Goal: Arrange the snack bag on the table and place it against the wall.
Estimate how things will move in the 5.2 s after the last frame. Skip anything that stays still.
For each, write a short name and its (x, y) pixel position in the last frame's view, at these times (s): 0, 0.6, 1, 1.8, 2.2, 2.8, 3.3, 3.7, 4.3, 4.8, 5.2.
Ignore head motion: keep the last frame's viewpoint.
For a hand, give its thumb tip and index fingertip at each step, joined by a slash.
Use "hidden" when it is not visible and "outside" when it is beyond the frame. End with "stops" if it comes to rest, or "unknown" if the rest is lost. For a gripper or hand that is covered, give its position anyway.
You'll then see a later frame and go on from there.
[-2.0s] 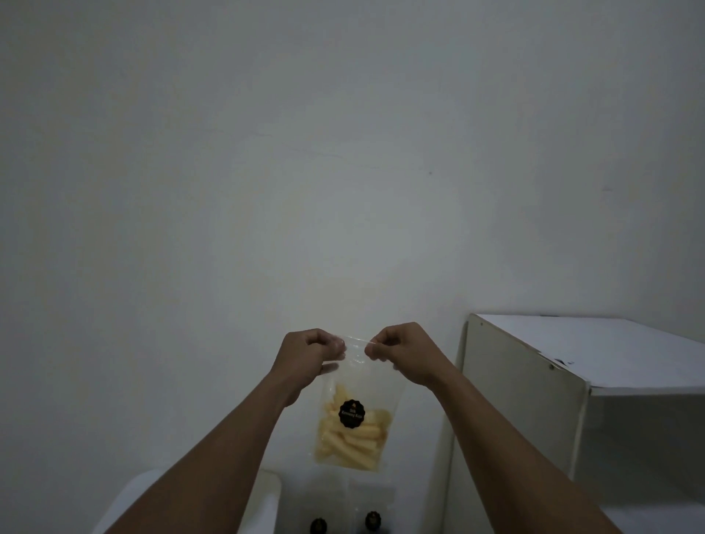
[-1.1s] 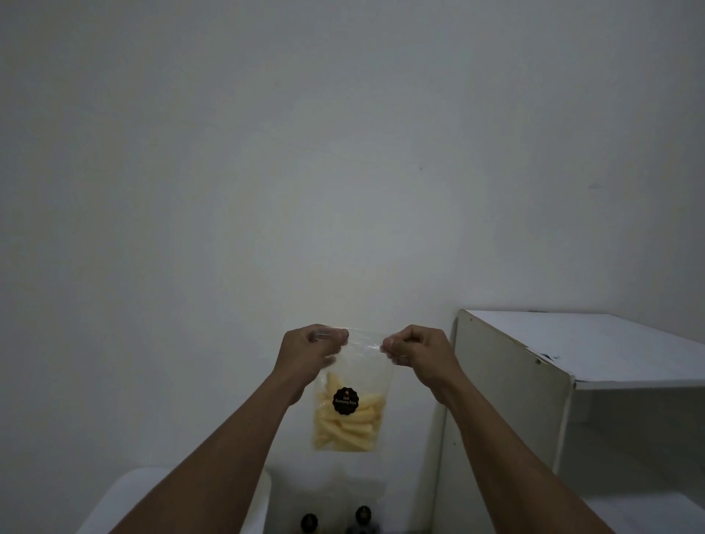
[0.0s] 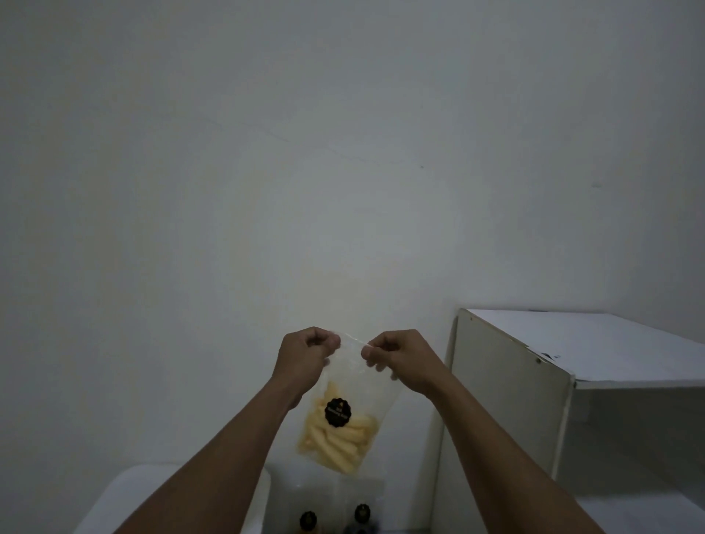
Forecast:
clear bag of yellow stick snacks: (345, 410) (344, 402) (337, 400) (332, 417) (339, 451) outside (312, 533) outside stops
clear bag of orange snacks: hidden hidden hidden hidden outside outside outside outside outside (384, 523) (376, 476)
left hand: (335, 338)/(339, 342) (348, 335)/(341, 355) (340, 351)/(346, 354) (332, 361)/(336, 369) (326, 413)/(306, 416) (297, 524)/(293, 520) outside/(286, 518) outside outside (374, 483)/(373, 490) (368, 407)/(369, 411)
right hand: (367, 348)/(366, 356) (363, 347)/(356, 352) (351, 352)/(353, 371) (345, 374)/(348, 383) (365, 442)/(357, 439) (339, 520)/(336, 521) (359, 533)/(351, 527) outside outside (393, 479)/(397, 480) (386, 409)/(388, 416)

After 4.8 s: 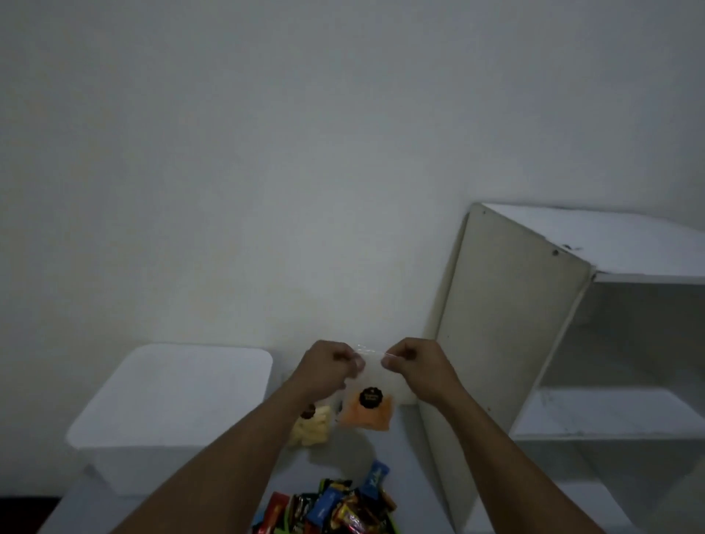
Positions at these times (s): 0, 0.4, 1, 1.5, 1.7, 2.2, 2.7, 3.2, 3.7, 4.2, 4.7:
clear bag of orange snacks: (369, 395) (358, 354) (333, 325) (356, 313) (352, 300) (352, 290) (339, 287) (342, 291) (363, 296) (355, 304) (365, 314)
left hand: (363, 363)/(362, 369) (357, 291)/(359, 296) (347, 251)/(349, 254) (357, 230)/(362, 236) (359, 224)/(363, 229) (356, 215)/(355, 225) (346, 209)/(345, 220) (350, 220)/(351, 225) (353, 214)/(359, 226) (349, 227)/(351, 239) (366, 238)/(357, 261)
right hand: (383, 361)/(386, 362) (376, 294)/(378, 301) (375, 256)/(370, 260) (392, 247)/(390, 250) (390, 239)/(385, 243) (382, 228)/(378, 233) (388, 227)/(384, 233) (402, 230)/(395, 237) (402, 234)/(398, 240) (385, 239)/(382, 246) (385, 262)/(376, 262)

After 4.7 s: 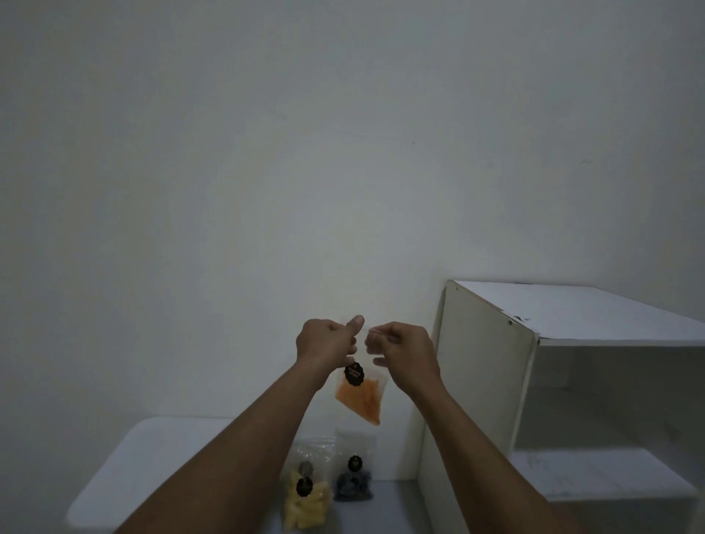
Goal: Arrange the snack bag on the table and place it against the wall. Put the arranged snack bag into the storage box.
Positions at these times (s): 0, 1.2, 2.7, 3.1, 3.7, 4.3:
clear bag of orange snacks: (360, 378) (348, 402) (360, 497) (360, 485) (355, 489) (355, 489)
white storage box lid: (173, 472) (173, 472) (173, 472) (173, 472) (173, 472) (188, 469)
left hand: (359, 316)/(353, 335) (343, 361)/(350, 361) (346, 488)/(349, 498) (346, 490)/(354, 492) (271, 415)/(255, 412) (128, 465)/(100, 465)
right hand: (375, 335)/(368, 336) (358, 373)/(351, 377) (381, 485)/(380, 479) (381, 480)/(384, 467) (303, 415)/(322, 413) (227, 462)/(258, 455)

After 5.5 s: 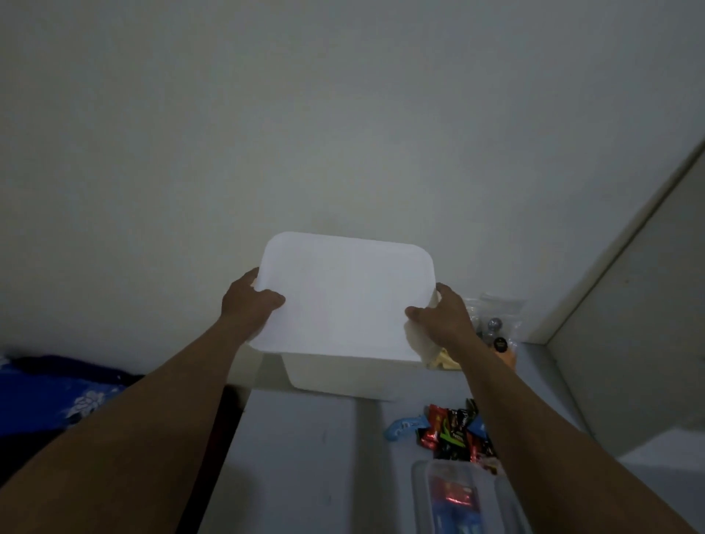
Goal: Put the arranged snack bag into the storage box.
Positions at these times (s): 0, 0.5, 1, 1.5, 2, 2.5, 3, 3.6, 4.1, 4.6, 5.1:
clear bag of yellow stick snacks: (452, 355) (452, 355) (452, 355) (452, 355) (452, 355) (452, 355) (452, 355) (453, 337) (476, 332) (497, 312) (437, 251)
clear bag of orange snacks: (501, 345) (501, 345) (501, 345) (501, 345) (501, 345) (501, 345) (501, 345) (501, 345) (518, 350) (541, 328) (511, 273)
white storage box lid: (345, 296) (321, 408) (307, 491) (304, 513) (303, 525) (335, 436) stops
left hand: (285, 298)/(261, 272) (238, 433)/(224, 399) (244, 504)/(231, 473) outside/(232, 479) (273, 496)/(260, 458) (438, 391)/(415, 348) (506, 333)/(480, 317) (456, 331)/(434, 316) (475, 321)/(475, 324) (493, 277)/(497, 276) (446, 203)/(446, 206)
right hand: (407, 307)/(427, 292) (402, 425)/(419, 395) (373, 505)/(402, 480) outside/(379, 514) (372, 517)/(388, 495) (497, 422)/(520, 411) (541, 350)/(548, 343) (513, 339)/(521, 329) (533, 333)/(528, 328) (561, 301)/(551, 301) (536, 244)/(528, 244)

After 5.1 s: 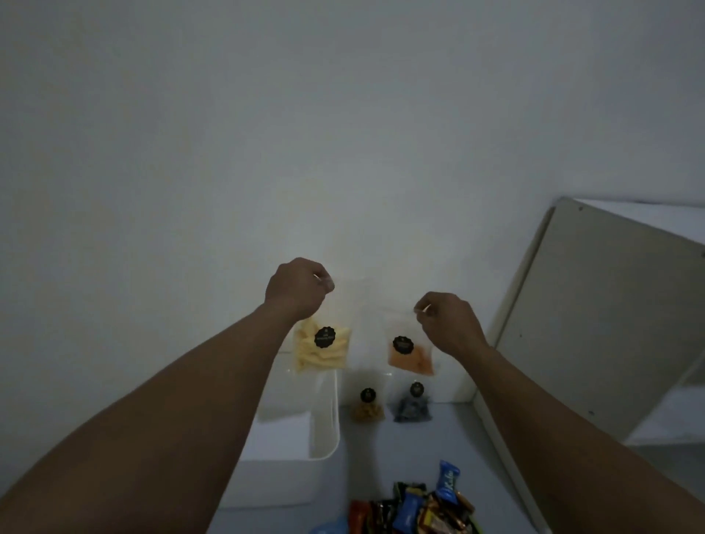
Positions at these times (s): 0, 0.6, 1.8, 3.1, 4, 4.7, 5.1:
clear bag of yellow stick snacks: (325, 330) (239, 354) (293, 425) stops
clear bag of orange snacks: (405, 345) (302, 371) (302, 405) stops
clear bag of small golden-brown snacks: (368, 396) (368, 396) (368, 396) (376, 395) (381, 396) (365, 352) (267, 351)
clear bag of dark snacks: (415, 392) (415, 392) (415, 392) (414, 390) (419, 397) (431, 362) (351, 358)
left hand: (331, 280)/(332, 283) (233, 310)/(239, 312) (286, 384)/(291, 387) (380, 386)/(374, 375) (378, 380)/(380, 382) (353, 322)/(368, 316) (246, 322)/(258, 319)
right hand: (423, 314)/(416, 314) (321, 337)/(315, 338) (336, 391)/(338, 359) (434, 383)/(436, 357) (445, 374)/(434, 367) (463, 330)/(434, 306) (380, 329)/(352, 305)

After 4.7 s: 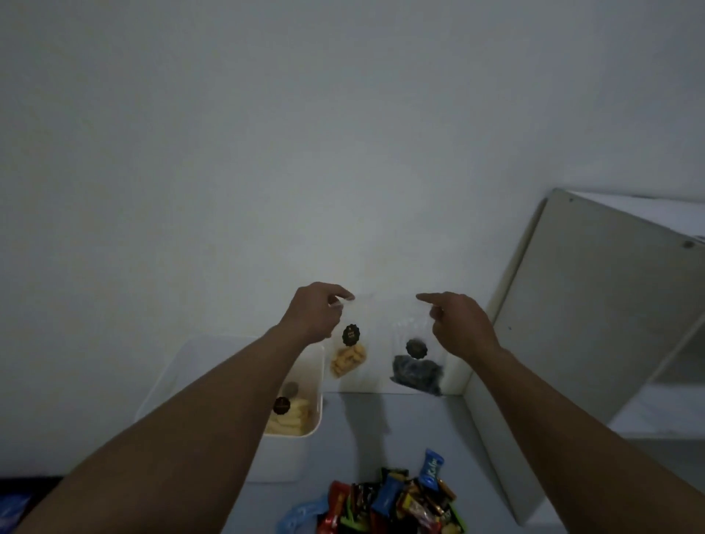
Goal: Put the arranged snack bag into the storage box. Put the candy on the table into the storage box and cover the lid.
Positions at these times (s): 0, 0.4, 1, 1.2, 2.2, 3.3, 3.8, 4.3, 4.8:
clear bag of small golden-brown snacks: (350, 336) (243, 332) (200, 343) (206, 360) (275, 419) (278, 410) (284, 408) (290, 407) (290, 407)
clear bag of dark snacks: (416, 349) (321, 344) (263, 394) (264, 412) hidden hidden hidden hidden hidden
left hand: (336, 304)/(351, 299) (231, 300)/(243, 297) (187, 316)/(206, 313) (198, 333)/(215, 332) (269, 397)/(278, 395) (271, 404)/(266, 398) (299, 431)/(294, 418) outside outside
right hand: (445, 317)/(418, 293) (360, 311)/(334, 288) (289, 366)/(275, 365) (288, 377)/(281, 377) (322, 388)/(323, 361) (305, 386)/(322, 372) (346, 431)/(361, 412) outside outside

